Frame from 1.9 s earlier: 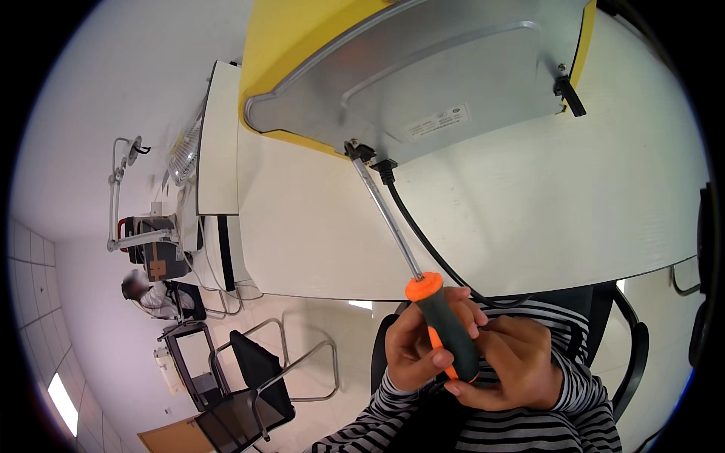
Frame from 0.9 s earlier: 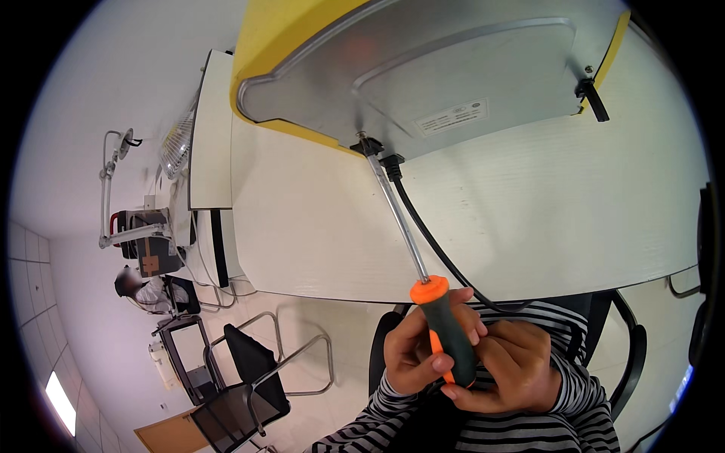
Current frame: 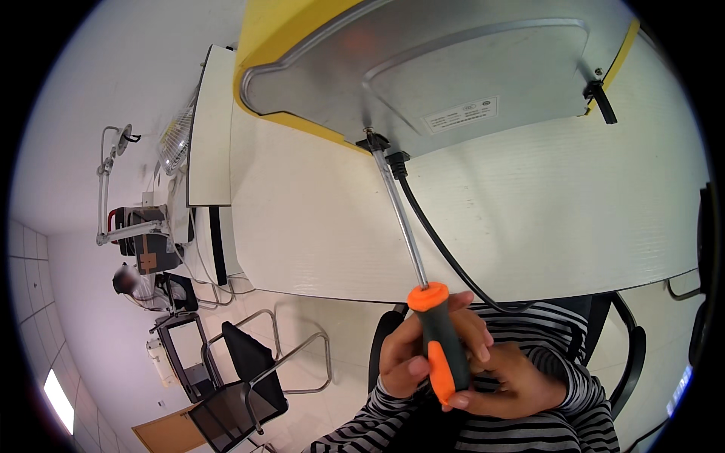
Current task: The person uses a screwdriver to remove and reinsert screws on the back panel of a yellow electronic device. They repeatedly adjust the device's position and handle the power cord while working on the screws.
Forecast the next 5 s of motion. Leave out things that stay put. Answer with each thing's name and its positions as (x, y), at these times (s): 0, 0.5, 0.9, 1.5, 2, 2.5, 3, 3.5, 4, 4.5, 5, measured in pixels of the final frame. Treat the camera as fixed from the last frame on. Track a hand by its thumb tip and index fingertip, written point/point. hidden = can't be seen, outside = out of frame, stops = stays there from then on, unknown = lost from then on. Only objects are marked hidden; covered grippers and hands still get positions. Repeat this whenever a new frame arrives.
orange and dark green screwdriver: (427, 294) (432, 290) (432, 288) (432, 290) (431, 288) (427, 288) (439, 285) (449, 313) (570, 318) (619, 245) (618, 240)
left hand: (419, 363)/(459, 284) (433, 376)/(444, 276) (439, 368)/(438, 272) (420, 369)/(467, 307) (436, 381)/(454, 294) (411, 354)/(465, 298) (445, 362)/(466, 289) (463, 381)/(483, 318) (527, 368)/(548, 311) (462, 265)/(429, 214) (463, 266)/(448, 220)
right hand: (450, 405)/(450, 384) (440, 412)/(440, 363) (437, 404)/(443, 359) (463, 401)/(447, 426) (447, 411)/(446, 374) (458, 388)/(438, 412) (481, 371)/(456, 406) (460, 404)/(447, 381) (544, 390)/(560, 329) (612, 284)/(636, 249) (610, 275)/(629, 245)

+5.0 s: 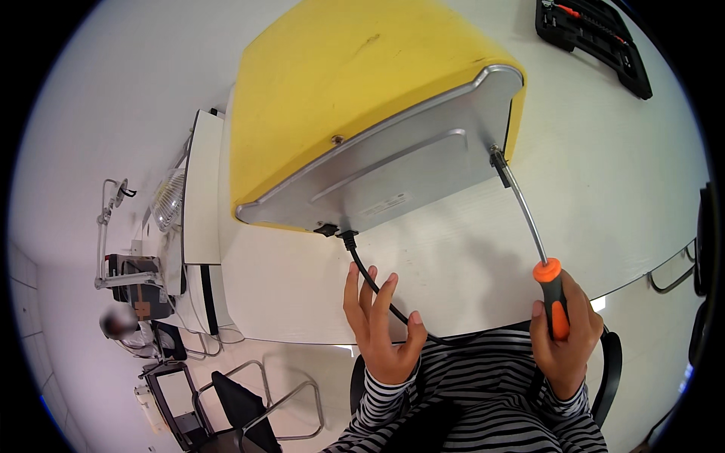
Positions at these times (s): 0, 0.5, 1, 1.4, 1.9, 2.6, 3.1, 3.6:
orange and dark green screwdriver: (547, 270) (547, 273) (572, 258) (566, 256) (579, 245) (577, 245) (509, 294) (546, 285)
yellow device with silver back panel: (372, 111) (372, 111) (389, 105) (387, 104) (393, 100) (392, 99) (387, 93) (387, 93)
left hand: (410, 310)/(392, 276) (408, 314)/(394, 281) (409, 328)/(416, 293) (410, 329)/(420, 294) (411, 329)/(424, 296) (420, 329)/(430, 302) (435, 327)/(449, 305) (443, 344)/(464, 325)
right hand: (544, 300)/(559, 272) (540, 313)/(550, 280) (597, 283)/(552, 284) (569, 320)/(601, 271) (580, 301)/(595, 274) (602, 299)/(592, 261) (534, 357)/(534, 310) (553, 345)/(569, 313)

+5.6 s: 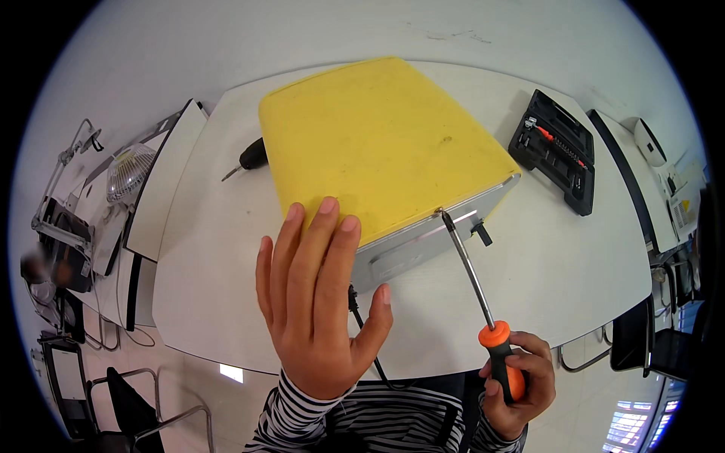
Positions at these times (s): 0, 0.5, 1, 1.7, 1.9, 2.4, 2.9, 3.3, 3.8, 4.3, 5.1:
orange and dark green screwdriver: (494, 333) (494, 335) (505, 334) (468, 340) (465, 343) (471, 349) (469, 343) (466, 341) (466, 337) (467, 330) (470, 325)
left hand: (366, 289)/(343, 222) (365, 281)/(346, 221) (343, 268)/(352, 224) (423, 379)/(418, 339) (460, 389)/(471, 342) (481, 393)/(496, 360) (469, 385)/(487, 343) (470, 379)/(483, 336) (470, 376)/(480, 339) (460, 369)/(481, 331) (476, 366)/(480, 329)
right hand: (488, 376)/(507, 357) (485, 378)/(510, 360) (506, 375)/(522, 360) (499, 369)/(478, 344) (492, 366)/(449, 363) (443, 419)/(499, 384) (508, 417)/(464, 364) (453, 419)/(491, 370) (457, 413)/(481, 358) (502, 390)/(423, 398) (448, 384)/(483, 346)

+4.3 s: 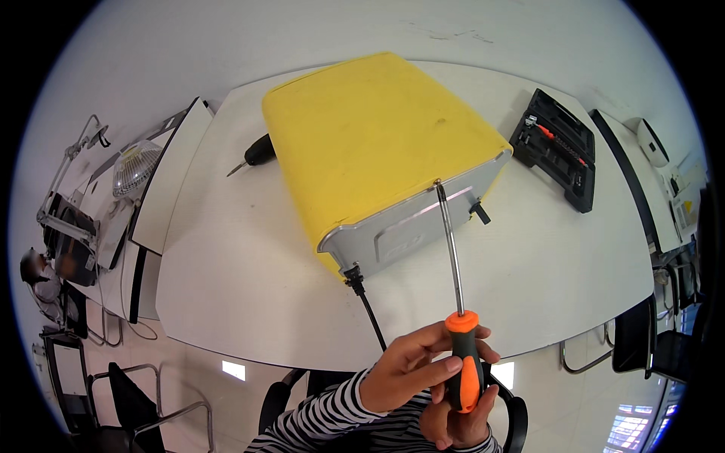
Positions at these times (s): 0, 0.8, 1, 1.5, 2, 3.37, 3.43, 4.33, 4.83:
orange and dark green screwdriver: (462, 320) (465, 316) (469, 318) (476, 318) (472, 315) (500, 288) (502, 292) (511, 285) (601, 215)
yellow device with silver back panel: (382, 157) (377, 154) (377, 154) (377, 154) (377, 154) (377, 154) (377, 154) (342, 150) (348, 153)
left hand: (455, 358)/(476, 321) (471, 356)/(476, 320) (484, 352)/(482, 321) (477, 348)/(481, 303) (479, 347)/(477, 296) (498, 315)/(500, 264) (495, 318)/(499, 265) (436, 192)/(419, 145) (366, 253)/(281, 186)
right hand: (498, 382)/(419, 390) (444, 376)/(479, 338) (444, 375)/(490, 341) (469, 375)/(504, 335) (468, 362)/(493, 345) (517, 364)/(521, 308) (516, 359)/(518, 307) (497, 337)/(534, 317) (556, 253)/(558, 232)

